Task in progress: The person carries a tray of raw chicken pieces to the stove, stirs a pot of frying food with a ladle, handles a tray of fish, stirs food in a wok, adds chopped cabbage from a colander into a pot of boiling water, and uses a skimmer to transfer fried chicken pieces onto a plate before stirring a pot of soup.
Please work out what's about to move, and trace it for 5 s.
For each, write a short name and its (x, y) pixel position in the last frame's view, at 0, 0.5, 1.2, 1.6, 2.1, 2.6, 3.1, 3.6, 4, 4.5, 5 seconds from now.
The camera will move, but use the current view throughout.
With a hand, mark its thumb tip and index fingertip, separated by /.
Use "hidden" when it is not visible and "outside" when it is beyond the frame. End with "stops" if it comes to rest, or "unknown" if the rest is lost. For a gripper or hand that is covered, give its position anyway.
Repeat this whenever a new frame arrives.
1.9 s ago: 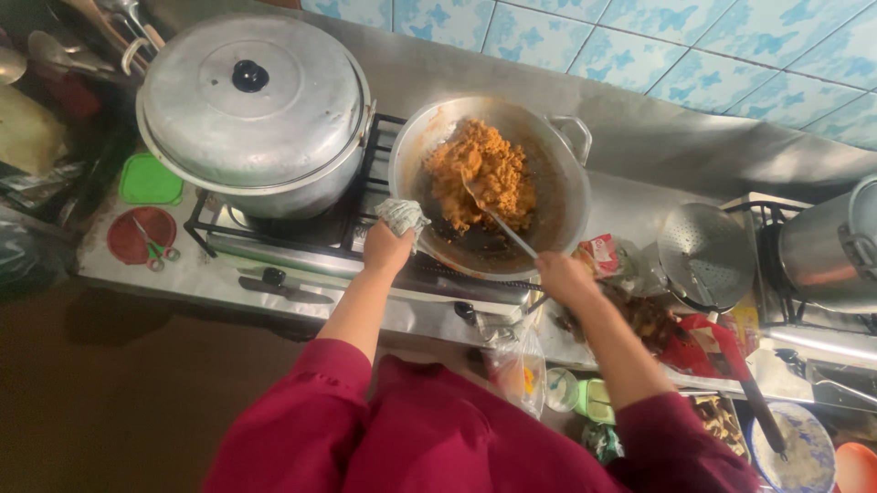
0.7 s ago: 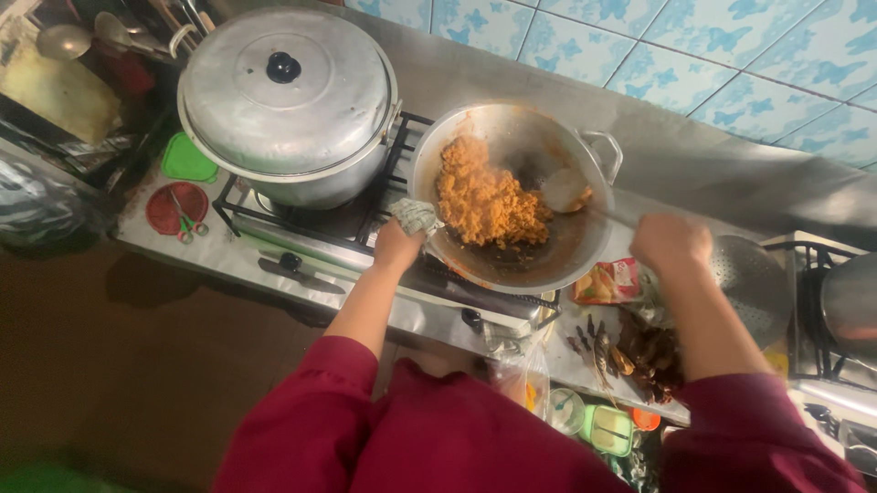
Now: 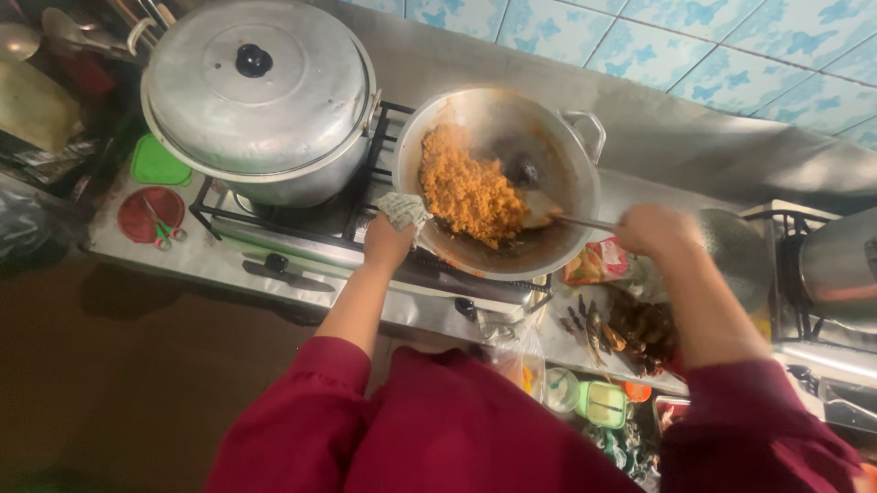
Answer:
long metal spatula: (575, 220) (591, 222) (511, 222) (499, 179) (554, 220) (483, 221) (574, 212) (533, 244) (513, 233) (515, 210) (598, 210)
right hand: (620, 231)/(624, 233) (640, 229)/(640, 228) (536, 252)/(529, 255) (517, 227)/(517, 227) (560, 268)/(558, 258) (524, 262)/(525, 265) (587, 262)/(584, 264) (565, 286)/(564, 286) (553, 285)/(547, 287) (543, 254)/(540, 256) (651, 241)/(656, 239)

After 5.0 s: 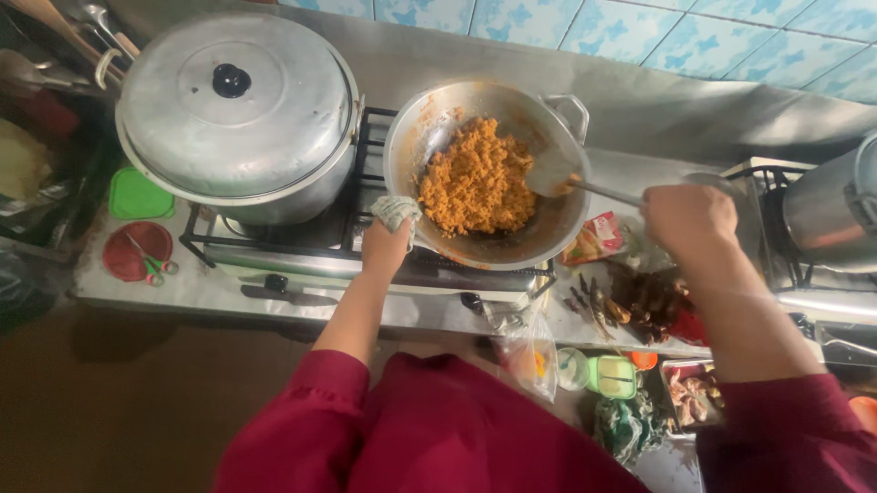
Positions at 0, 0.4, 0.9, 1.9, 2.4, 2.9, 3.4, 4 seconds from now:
long metal spatula: (589, 188) (578, 155) (507, 131) (521, 192) (550, 209) (520, 229) (528, 243) (528, 243)
grey checked cloth: (396, 212) (393, 211) (385, 210) (391, 208) (397, 207) (417, 270) (521, 319) (557, 304)
left hand: (409, 219)/(392, 214) (404, 223)/(387, 217) (394, 220)/(381, 210) (403, 220)/(387, 214) (413, 217)/(395, 211) (425, 283)/(419, 279) (527, 340)/(516, 337) (541, 328)/(526, 312)
right hand: (648, 211)/(652, 209) (631, 172)/(629, 174) (574, 144)/(563, 137) (571, 235)/(569, 216) (596, 250)/(591, 231) (573, 293)/(567, 263) (524, 351)/(529, 332) (536, 333)/(538, 312)

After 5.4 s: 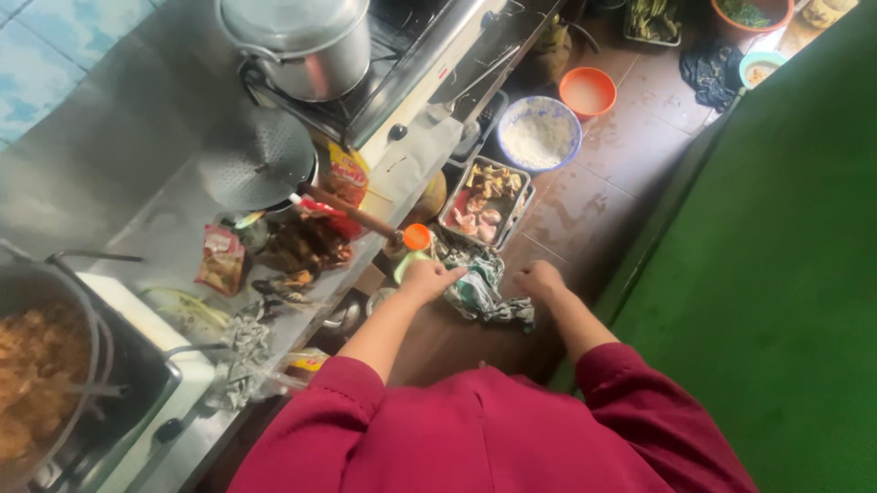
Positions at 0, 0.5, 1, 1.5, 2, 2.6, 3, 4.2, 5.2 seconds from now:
left hand: (465, 272)/(441, 287) (491, 245)/(475, 247) (553, 188)/(540, 186) (608, 116)/(595, 121) (641, 51)/(629, 57) outside outside outside outside
right hand: (511, 274)/(512, 272) (526, 261)/(532, 261) (606, 218)/(606, 222) (659, 148)/(656, 154) (701, 94)/(697, 101) (771, 14)/(769, 26) outside outside outside

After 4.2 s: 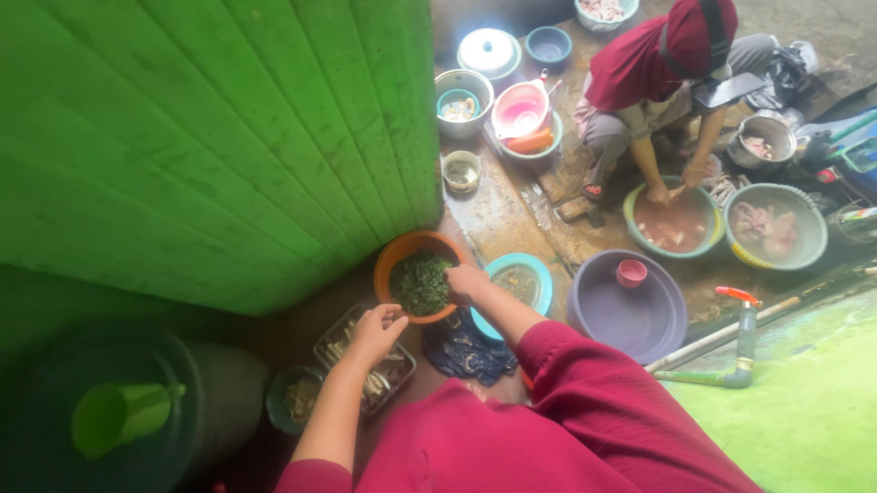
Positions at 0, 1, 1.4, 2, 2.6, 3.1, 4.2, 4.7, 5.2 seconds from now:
blue colander of chopped cabbage: hidden hidden hidden hidden hidden hidden (566, 169) (505, 217) (322, 300)
left hand: (404, 322)/(396, 309) (401, 312)/(397, 298) (402, 314)/(398, 300) (425, 299)/(419, 286) (439, 287)/(430, 275) (442, 283)/(434, 270) (460, 273)/(449, 264) (426, 250)/(415, 244) (284, 353)/(302, 340)
right hand: (452, 294)/(448, 286) (471, 323)/(469, 312) (473, 331)/(470, 319) (491, 318)/(488, 309) (504, 300)/(502, 293) (512, 288)/(512, 281) (568, 205)/(568, 203) (539, 254)/(536, 245) (372, 263)/(368, 264)

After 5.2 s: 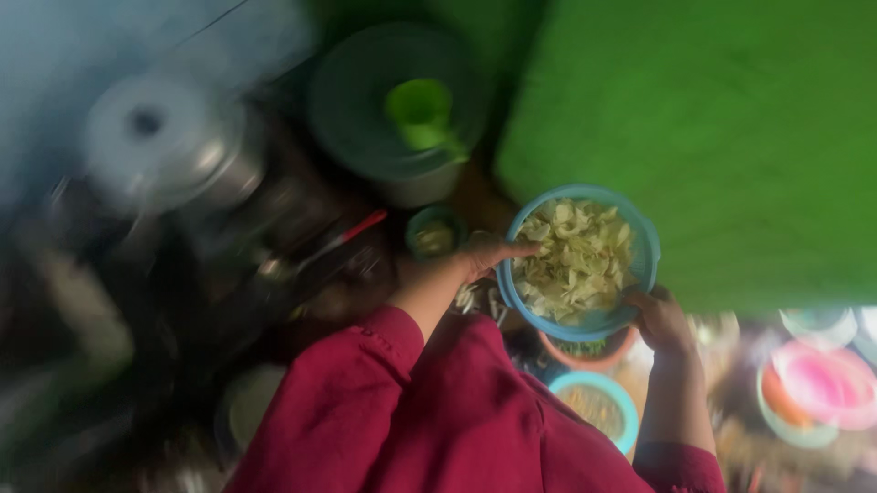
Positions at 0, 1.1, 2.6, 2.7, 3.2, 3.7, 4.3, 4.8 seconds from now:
blue colander of chopped cabbage: (578, 262) (604, 302) (550, 232) (521, 219) (328, 235) (230, 265) (145, 267) (90, 258)
aluminium pot lid with black knob: (153, 137) (153, 137) (153, 137) (153, 137) (153, 137) (153, 137) (145, 128) (136, 115)
left hand: (534, 253)/(533, 254) (551, 283)/(559, 281) (491, 240)/(486, 251) (464, 238)/(460, 246) (296, 282)/(301, 277) (232, 326)/(227, 315) (150, 327)/(152, 310) (109, 314)/(102, 299)
right hand: (628, 298)/(621, 291) (629, 314)/(667, 310) (579, 228)/(589, 212) (540, 216)/(548, 199) (316, 243)/(311, 221) (224, 232)/(214, 209) (172, 139)/(151, 119) (136, 114)/(134, 117)

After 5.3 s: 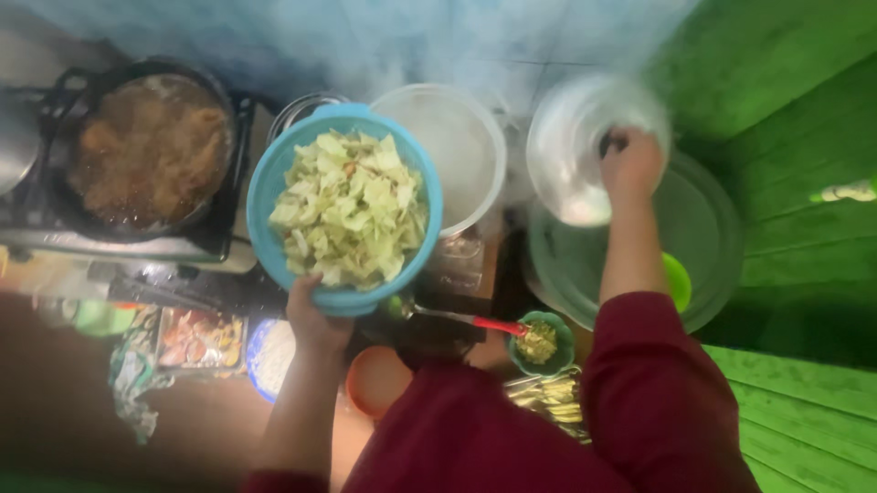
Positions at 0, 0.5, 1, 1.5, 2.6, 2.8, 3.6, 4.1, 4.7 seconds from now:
blue colander of chopped cabbage: (344, 210) (323, 224) (364, 225) (351, 299) (373, 297) (380, 281) (301, 207) (288, 225) (365, 246)
aluminium pot lid with black knob: (598, 148) (586, 221) (593, 215) stops
handful of chopped cabbage: hidden hidden hidden (220, 392) (177, 413) (214, 372) (183, 195) (224, 293) (224, 293)
left hand: (315, 275)/(319, 247) (299, 291)/(299, 263) (327, 286)/(333, 272) (310, 341)/(305, 301) (332, 332)/(349, 305) (338, 319)/(355, 295) (277, 263)/(272, 228) (266, 280)/(262, 249) (322, 295)/(320, 252)
right hand: (610, 142)/(611, 132) (589, 213)/(590, 204) (511, 192)/(519, 167) (337, 343)/(343, 255) (343, 333)/(343, 272) (368, 301)/(368, 249) (396, 105)/(401, 63) (429, 128)/(431, 104) (320, 257)/(340, 182)

